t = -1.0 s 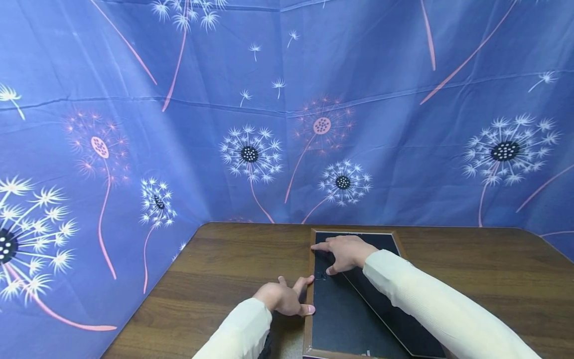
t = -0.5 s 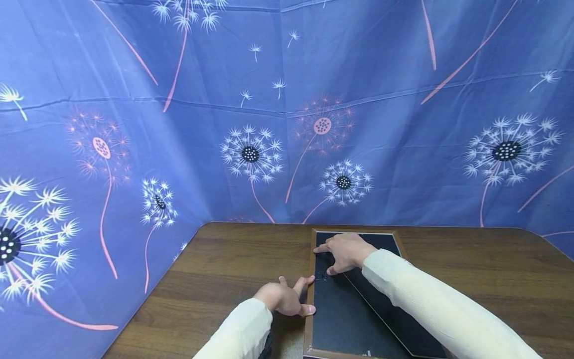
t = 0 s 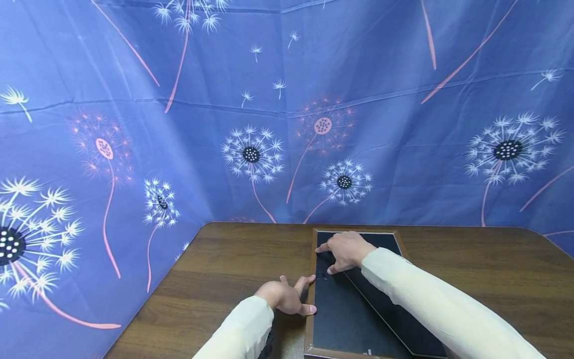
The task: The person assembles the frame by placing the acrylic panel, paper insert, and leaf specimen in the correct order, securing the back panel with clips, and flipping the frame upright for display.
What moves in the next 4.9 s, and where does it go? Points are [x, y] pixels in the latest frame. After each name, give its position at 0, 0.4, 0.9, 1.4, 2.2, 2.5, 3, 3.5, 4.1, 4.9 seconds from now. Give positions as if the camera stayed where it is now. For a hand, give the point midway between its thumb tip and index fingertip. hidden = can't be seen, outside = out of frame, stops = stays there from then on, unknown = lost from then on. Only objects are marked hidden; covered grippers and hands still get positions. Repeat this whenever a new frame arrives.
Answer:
right hand: [329, 266] [330, 266] [331, 267] [330, 267] [335, 266] [339, 271] [337, 298] [331, 318] [329, 319] [328, 314]

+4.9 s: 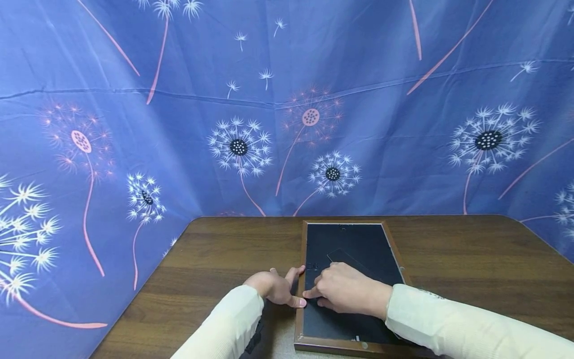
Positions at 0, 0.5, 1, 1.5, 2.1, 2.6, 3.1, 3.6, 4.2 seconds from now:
right hand: [318, 304] [323, 301] [324, 302] [324, 303] [327, 306] [325, 307] [329, 313] [346, 283] [389, 254]

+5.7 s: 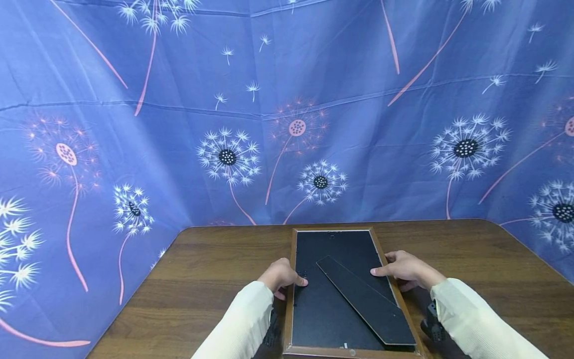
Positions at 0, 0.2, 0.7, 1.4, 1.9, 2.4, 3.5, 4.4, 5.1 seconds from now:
wooden picture frame: [343, 287] [343, 287] [345, 288] [347, 282] [349, 272] [351, 261] [350, 240] [349, 225] [350, 219]
left hand: [304, 283] [303, 280] [301, 281] [304, 273] [307, 265] [307, 253] [303, 232] [302, 222] [299, 218]
right hand: [386, 267] [386, 267] [387, 269] [393, 262] [396, 251] [399, 239] [403, 217] [406, 205] [409, 204]

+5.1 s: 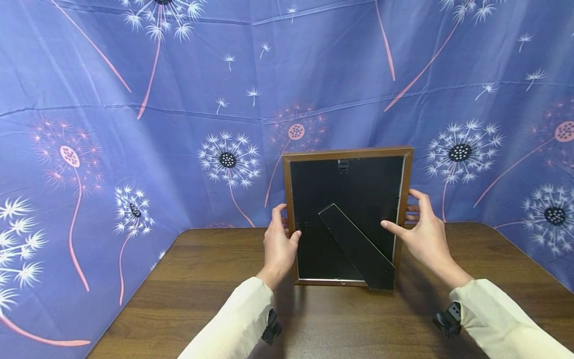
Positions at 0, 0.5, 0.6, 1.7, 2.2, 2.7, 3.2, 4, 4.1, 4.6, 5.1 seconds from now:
wooden picture frame: [347, 220] [348, 219] [347, 219] [349, 218] [354, 215] [356, 216] [355, 216] [356, 216] [356, 216] [357, 217] [360, 219]
left hand: [298, 220] [298, 215] [296, 207] [307, 171] [310, 178] [309, 184] [310, 184] [310, 184] [310, 185] [311, 192] [314, 199]
right hand: [404, 206] [406, 207] [406, 207] [407, 204] [412, 205] [406, 210] [408, 232] [384, 281] [384, 283] [382, 294] [379, 304]

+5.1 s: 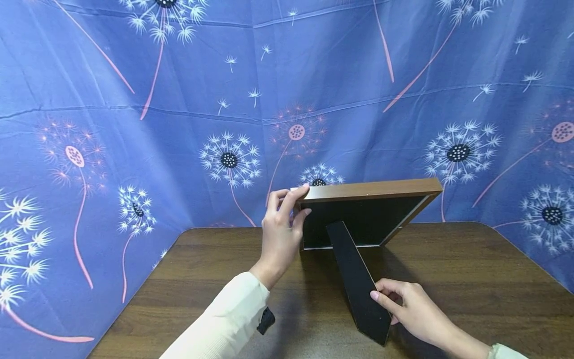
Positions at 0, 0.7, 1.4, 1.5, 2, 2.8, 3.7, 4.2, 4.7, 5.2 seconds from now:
left hand: [314, 198] [315, 205] [314, 206] [315, 207] [315, 208] [296, 202] [298, 207] [310, 215] [312, 218] [318, 225]
right hand: [378, 301] [375, 305] [374, 307] [373, 308] [375, 301] [445, 224] [441, 199] [447, 195] [447, 184] [433, 192]

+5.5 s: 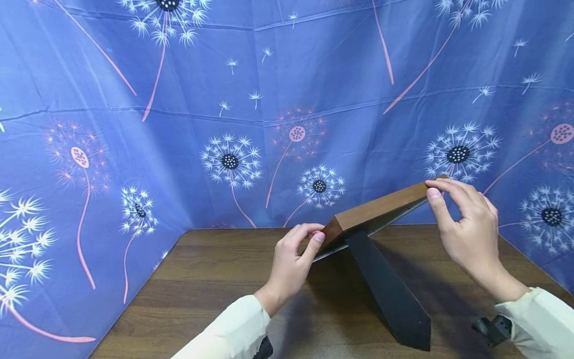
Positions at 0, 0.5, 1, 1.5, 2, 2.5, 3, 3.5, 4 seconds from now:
wooden picture frame: [371, 221] [373, 220] [374, 220] [376, 223] [375, 224] [370, 227] [368, 226] [364, 227] [358, 230]
left hand: [330, 234] [332, 239] [335, 247] [345, 256] [338, 262] [352, 269] [354, 269] [355, 270] [362, 276]
right hand: [438, 187] [427, 194] [425, 196] [431, 194] [420, 203] [427, 195] [411, 204] [405, 208] [411, 204]

